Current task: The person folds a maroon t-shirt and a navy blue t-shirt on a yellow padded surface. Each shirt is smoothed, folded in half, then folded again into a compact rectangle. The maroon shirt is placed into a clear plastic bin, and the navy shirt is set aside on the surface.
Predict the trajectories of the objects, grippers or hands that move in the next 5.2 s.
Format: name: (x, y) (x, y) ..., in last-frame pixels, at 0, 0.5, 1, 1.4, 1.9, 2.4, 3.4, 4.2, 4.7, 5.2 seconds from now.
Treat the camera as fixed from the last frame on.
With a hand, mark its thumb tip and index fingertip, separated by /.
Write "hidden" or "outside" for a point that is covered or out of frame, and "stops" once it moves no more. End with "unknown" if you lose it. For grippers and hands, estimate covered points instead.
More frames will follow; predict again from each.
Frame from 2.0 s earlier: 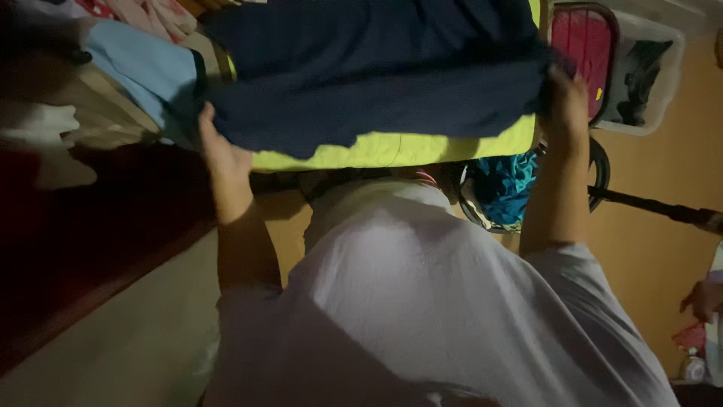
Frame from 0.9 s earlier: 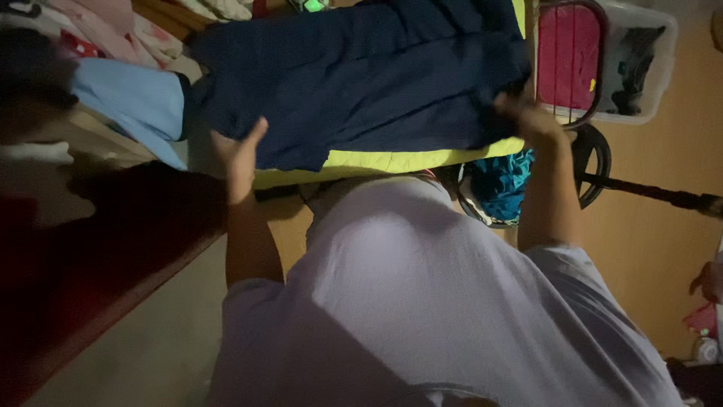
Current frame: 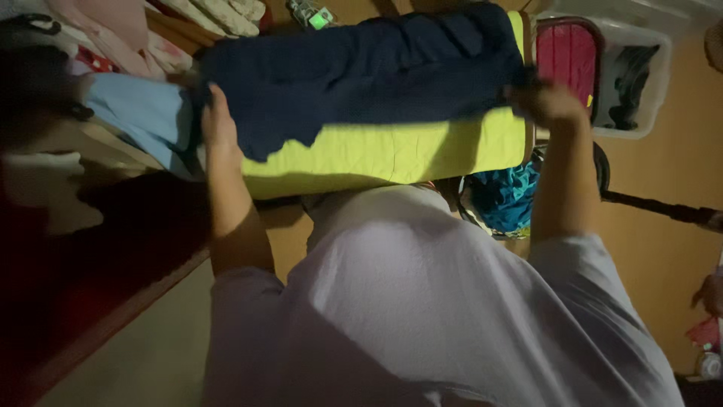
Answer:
navy blue t-shirt: (361, 74) (346, 7) (371, 98) (361, 92) (366, 96) (366, 100) (366, 91) (361, 80) (367, 83) (371, 90)
left hand: (211, 80)/(220, 87) (105, 19)/outside (245, 197)/(233, 189) (266, 192)/(238, 185) (222, 146)/(205, 147) (235, 186)/(212, 171) (197, 52)/(190, 57) (167, 44)/(162, 40) (227, 90)/(205, 89) (219, 134)/(206, 138)
right hand: (508, 96)/(525, 104) outside (559, 87)/(557, 98) (507, 106)/(527, 107) (524, 92)/(532, 95) (513, 122)/(520, 124) (498, 13)/outside outside (519, 55)/(525, 58) (541, 95)/(544, 103)

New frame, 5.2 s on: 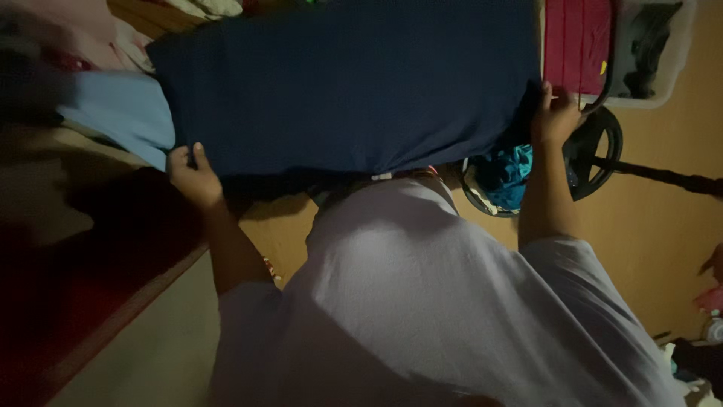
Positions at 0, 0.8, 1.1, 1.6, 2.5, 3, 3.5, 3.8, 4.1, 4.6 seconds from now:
navy blue t-shirt: (356, 88) (355, 97) (354, 97) (344, 86) (354, 85) (351, 79) (346, 84) stops
left hand: (197, 145)/(185, 150) (221, 166)/(194, 158) (360, 128)/(340, 95) (238, 125)/(196, 112) (272, 52)/(241, 25) (341, 117)/(319, 85) (378, 167)/(373, 135) (362, 155)/(364, 146) (336, 155)/(338, 148) (249, 172)/(241, 161)
right hand: (544, 82)/(547, 90) (529, 104)/(545, 99) (369, 126)/(368, 92) (485, 81)/(517, 56) (444, 45)/(467, 9) (407, 100)/(426, 61) (376, 147)/(364, 125) (378, 165)/(369, 139) (414, 138)/(405, 119) (528, 100)/(524, 86)

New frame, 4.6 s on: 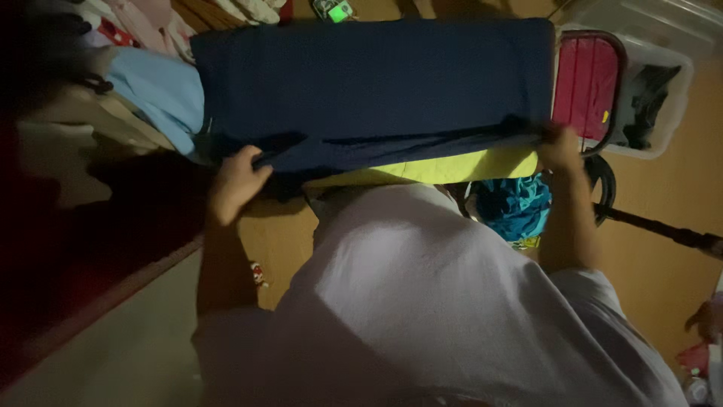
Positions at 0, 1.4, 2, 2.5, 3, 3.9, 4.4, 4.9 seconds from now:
navy blue t-shirt: (373, 96) (373, 78) (376, 98) (374, 97) (370, 91) (373, 95) stops
left hand: (269, 167)/(262, 156) (194, 138)/(195, 145) (219, 179)/(213, 176) (336, 127)/(339, 103) (327, 109)/(324, 80) (233, 158)/(221, 173) (240, 170)/(224, 166) (224, 166)/(211, 161)
right hand: (538, 141)/(535, 127) (567, 91)/(566, 90) (545, 138)/(553, 134) (516, 99)/(528, 103) (525, 88)/(537, 87) (526, 147)/(537, 121) (530, 155)/(550, 123) (435, 127)/(450, 94)

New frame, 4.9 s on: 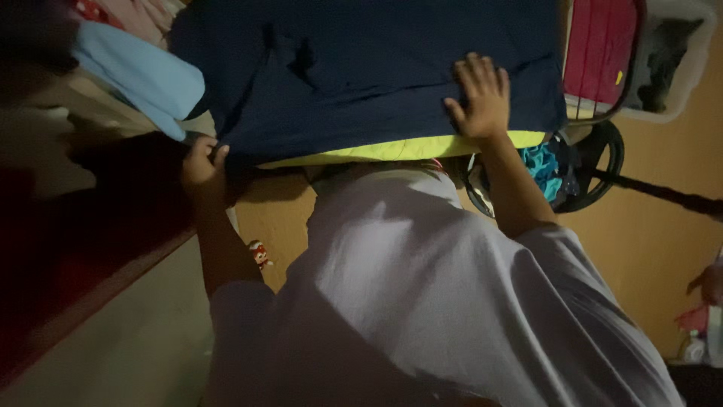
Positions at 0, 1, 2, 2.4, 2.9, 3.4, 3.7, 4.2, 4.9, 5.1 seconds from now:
navy blue t-shirt: (378, 68) (387, 65) (384, 62) (385, 63) (382, 71) (380, 72) (383, 75) (386, 88) (384, 77) (386, 72)
left hand: (228, 146)/(214, 141) (376, 72)/(369, 75) (368, 61)/(360, 58) (387, 137)/(385, 116) (346, 150)/(343, 148) (293, 141)/(297, 126) (269, 149)/(274, 131) (283, 163)/(279, 142) (293, 117)/(259, 90) (277, 114)/(257, 93)
right hand: (448, 98)/(464, 62) (540, 77)/(560, 79) (550, 70)/(563, 63) (554, 96)/(568, 86) (535, 113)/(568, 88) (482, 142)/(489, 104) (522, 119)/(520, 103) (522, 158)/(521, 134) (360, 119)/(349, 83) (362, 114)/(357, 78)

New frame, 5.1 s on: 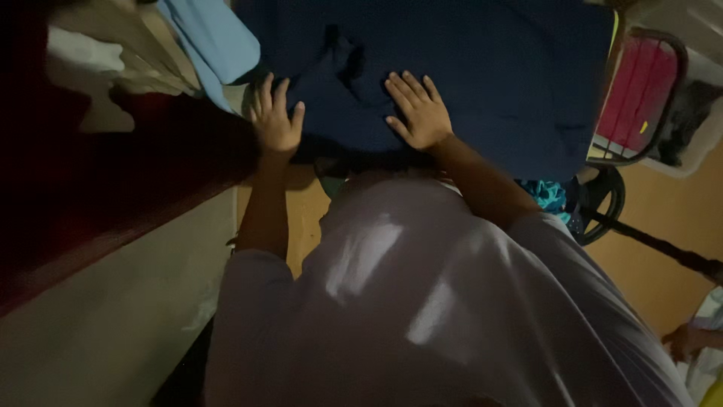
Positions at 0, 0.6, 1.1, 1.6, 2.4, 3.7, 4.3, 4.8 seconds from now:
navy blue t-shirt: (418, 81) (422, 77) (416, 75) (412, 71) (409, 75) (408, 76) (407, 75) (405, 71)
left hand: (302, 103)/(285, 79) (342, 52)/(331, 44) (319, 87)/(315, 73) (307, 115)/(292, 112) (289, 96)/(278, 72) outside outside outside
right hand: (388, 118)/(388, 82) (371, 92)/(376, 39) (382, 89)/(381, 78) (379, 135)/(363, 120) (367, 150)/(349, 126) outside (528, 7)/outside (597, 11)/(603, 11)

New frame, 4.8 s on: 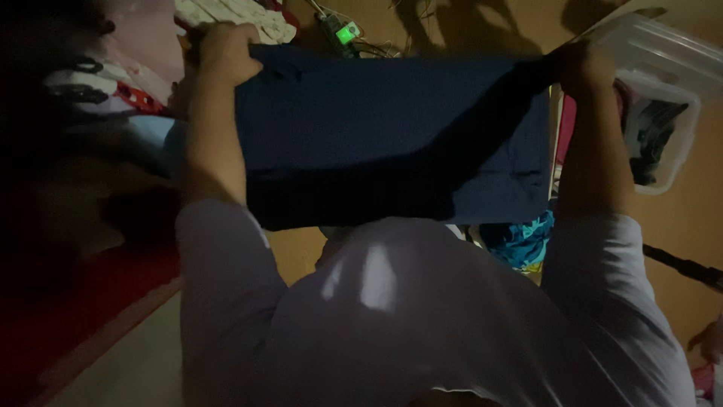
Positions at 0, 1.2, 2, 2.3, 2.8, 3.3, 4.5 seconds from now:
navy blue t-shirt: (384, 138) (412, 177) (401, 166) (402, 157) stops
left hand: (257, 66)/(257, 44) (303, 224)/(297, 214) (222, 109)/(217, 112) (227, 105)/(217, 111) (259, 126)/(256, 122) (277, 142)/(238, 121) (307, 203)/(299, 178)
right hand: (548, 63)/(554, 62) (576, 160)/(568, 168) (567, 95)/(572, 107) (585, 79)/(585, 93) (565, 101)/(574, 97) (552, 128)/(574, 120) (351, 198)/(332, 188)

